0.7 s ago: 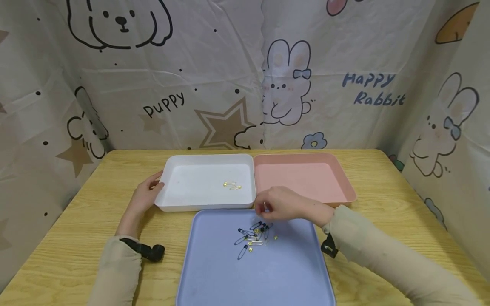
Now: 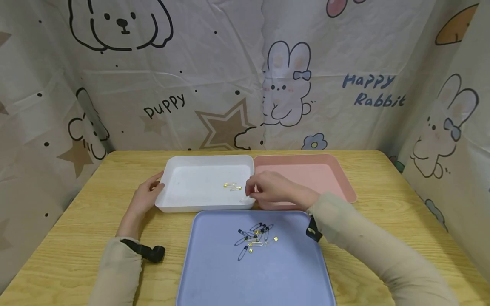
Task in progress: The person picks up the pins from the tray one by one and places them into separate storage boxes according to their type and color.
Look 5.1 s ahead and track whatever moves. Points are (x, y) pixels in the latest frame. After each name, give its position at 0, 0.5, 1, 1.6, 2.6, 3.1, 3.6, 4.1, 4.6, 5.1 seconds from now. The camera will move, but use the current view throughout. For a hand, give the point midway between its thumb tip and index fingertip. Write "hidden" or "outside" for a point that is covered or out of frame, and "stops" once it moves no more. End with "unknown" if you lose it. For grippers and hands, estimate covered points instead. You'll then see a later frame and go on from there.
gold safety pin: (244, 199) (241, 189) (236, 186) (233, 184) hidden hidden hidden hidden hidden hidden
right hand: (249, 195) (244, 186) (239, 184) (236, 181) (238, 188) (249, 194) (256, 208) (270, 223) (272, 235) (273, 238)

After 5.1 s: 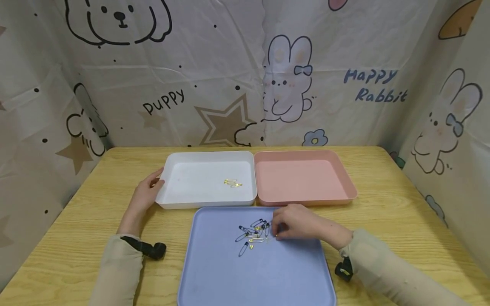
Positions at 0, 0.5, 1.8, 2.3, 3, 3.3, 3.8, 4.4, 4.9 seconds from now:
gold safety pin: (273, 238) (271, 240) (255, 203) (248, 191) (240, 185) (236, 184) (233, 183) (233, 183) hidden
right hand: (274, 234) (275, 232) (259, 196) (251, 185) (243, 181) (239, 180) (235, 179) (234, 179) (238, 183)

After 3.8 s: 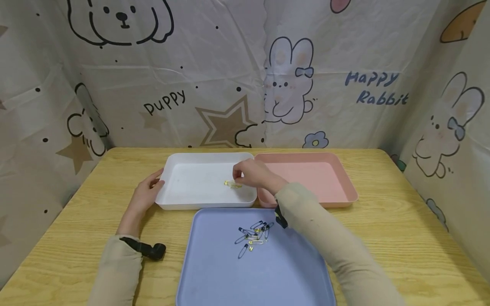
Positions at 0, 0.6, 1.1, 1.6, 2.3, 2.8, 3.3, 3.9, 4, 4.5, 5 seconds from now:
gold safety pin: (256, 242) (256, 242) (256, 242) (256, 242) (256, 242) (256, 242) (256, 242) (256, 240) (256, 240) (255, 232) (250, 217)
right hand: (236, 180) (235, 180) (238, 184) (244, 195) (256, 206) (256, 227) (258, 237) (257, 235) (257, 234) (257, 227) (252, 214)

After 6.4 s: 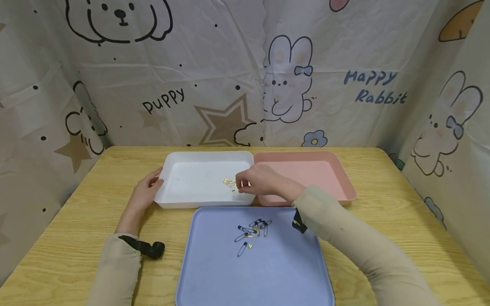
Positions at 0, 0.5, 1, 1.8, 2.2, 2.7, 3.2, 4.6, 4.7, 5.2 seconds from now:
right hand: (240, 190) (236, 184) (233, 184) (241, 183) (249, 188) (253, 196) (255, 216) (254, 238) (254, 238) (254, 232)

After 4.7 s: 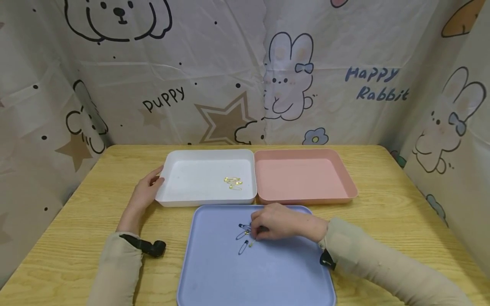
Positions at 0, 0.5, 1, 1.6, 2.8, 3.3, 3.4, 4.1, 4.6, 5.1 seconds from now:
gold safety pin: (253, 242) (250, 236) (249, 220) (242, 198) (238, 182) (235, 182) (235, 182) hidden hidden hidden
right hand: (255, 236) (255, 230) (252, 216) (246, 195) (239, 178) (237, 177) (237, 179) (243, 186) (250, 195) (254, 212)

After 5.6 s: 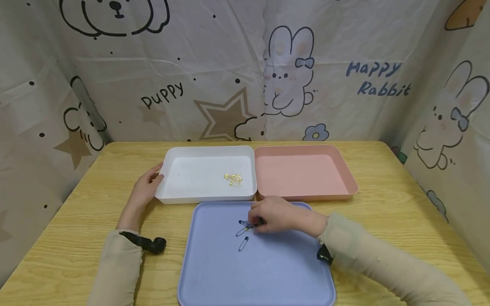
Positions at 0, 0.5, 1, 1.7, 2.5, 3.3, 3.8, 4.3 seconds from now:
gold safety pin: (250, 228) (250, 229) (250, 229) (249, 213) (242, 188) (240, 179) (236, 178) (235, 180)
right hand: (252, 226) (253, 227) (254, 224) (252, 209) (247, 186) (242, 178) (238, 176) (237, 177)

